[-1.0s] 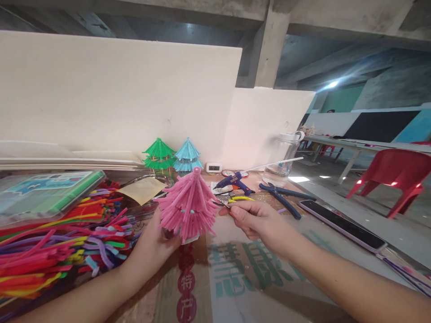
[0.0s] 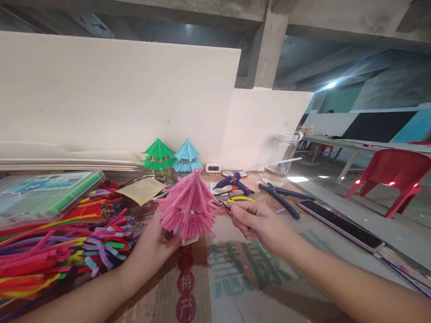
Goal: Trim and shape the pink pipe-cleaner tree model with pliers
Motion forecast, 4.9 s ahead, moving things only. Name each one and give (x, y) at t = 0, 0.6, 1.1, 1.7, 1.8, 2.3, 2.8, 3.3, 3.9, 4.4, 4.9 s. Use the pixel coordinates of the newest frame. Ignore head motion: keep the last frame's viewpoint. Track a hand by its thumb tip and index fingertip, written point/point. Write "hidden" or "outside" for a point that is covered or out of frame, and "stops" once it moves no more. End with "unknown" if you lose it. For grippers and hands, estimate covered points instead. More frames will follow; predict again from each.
left hand: (188, 227)/(185, 206) (188, 226)/(190, 215) (186, 224)/(189, 218) (192, 228)/(191, 205) (190, 225)/(186, 206) (190, 232)/(189, 215) (187, 228)/(186, 218) (185, 227)/(185, 214) stops
right hand: (229, 203)/(224, 219) (230, 202)/(236, 222) (229, 204)/(240, 224) (230, 204)/(241, 223) (230, 204)/(241, 224) (230, 204)/(240, 224) (232, 199)/(241, 220) (229, 204)/(224, 210) (228, 203)/(248, 223) stops

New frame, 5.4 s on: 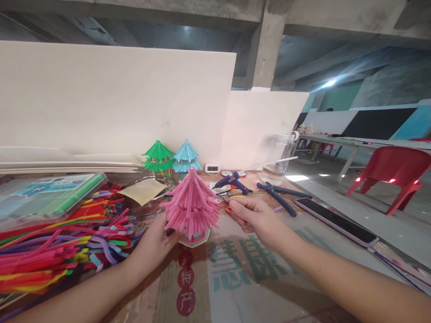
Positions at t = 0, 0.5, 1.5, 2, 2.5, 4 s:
right hand: (226, 200)/(239, 217) (228, 199)/(225, 210) (225, 204)/(233, 220) (226, 201)/(239, 218) (224, 202)/(244, 218) (224, 204)/(232, 217)

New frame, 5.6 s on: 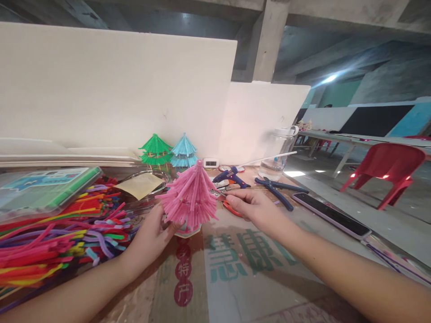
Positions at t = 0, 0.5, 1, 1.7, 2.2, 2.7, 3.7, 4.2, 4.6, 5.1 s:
pink pipe-cleaner tree model: (191, 199) (190, 199) (191, 202) (181, 209) (184, 208) (188, 215) hidden hidden hidden (193, 201)
small metal cutting pliers: (222, 195) (220, 196) (220, 197) (216, 220) (212, 243) (222, 222) hidden hidden hidden hidden
left hand: (182, 216)/(181, 204) (182, 216)/(181, 206) (181, 217)/(187, 213) (183, 216)/(187, 215) (181, 218)/(189, 213) (183, 222)/(191, 215) unknown
right hand: (223, 197)/(238, 213) (221, 200)/(230, 214) (222, 201)/(217, 210) (217, 226)/(208, 219) (215, 249)/(206, 240) (220, 226)/(212, 218) (227, 197)/(225, 203) stops

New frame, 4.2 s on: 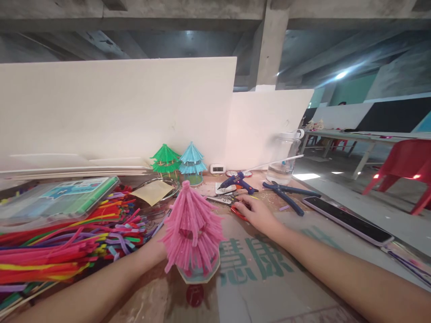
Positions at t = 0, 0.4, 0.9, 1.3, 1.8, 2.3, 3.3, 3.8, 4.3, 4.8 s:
small metal cutting pliers: hidden hidden hidden hidden (234, 192) (230, 197) (230, 198) stops
right hand: (235, 203)/(233, 207) (235, 204)/(234, 208) (235, 202)/(234, 209) (236, 202)/(233, 206) (241, 196)/(231, 194) (238, 204)/(227, 202) (236, 204)/(227, 204) stops

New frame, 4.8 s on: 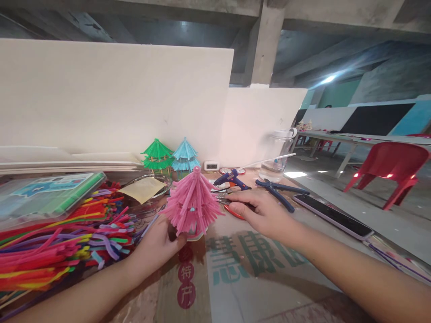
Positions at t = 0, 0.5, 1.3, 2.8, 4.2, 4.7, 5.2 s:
right hand: (228, 203)/(219, 205) (227, 202)/(223, 211) (228, 203)/(220, 206) (226, 202)/(234, 220) (229, 202)/(221, 207) (228, 203)/(233, 220) (229, 203)/(225, 216)

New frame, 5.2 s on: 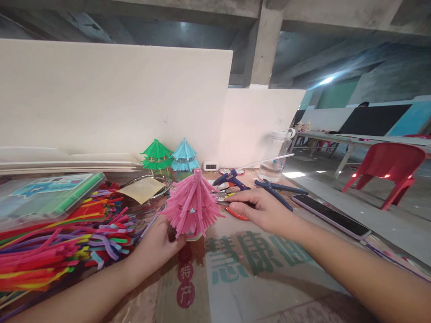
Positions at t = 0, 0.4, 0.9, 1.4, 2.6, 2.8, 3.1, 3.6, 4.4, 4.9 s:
left hand: (181, 229)/(185, 229) (180, 231)/(184, 230) (182, 229)/(186, 227) (181, 230)/(186, 228) (180, 230)/(183, 229) (180, 230)/(181, 230) (180, 231)/(183, 231) (180, 230)/(182, 230) (184, 225)/(188, 215) (182, 226)/(182, 227)
right hand: (228, 203)/(224, 216) (227, 203)/(227, 218) (227, 203)/(222, 211) (228, 203)/(225, 215) (228, 205)/(225, 217) (227, 204)/(225, 215) (226, 204)/(229, 219) (228, 203)/(223, 213) (226, 205)/(241, 218) (227, 202)/(248, 213)

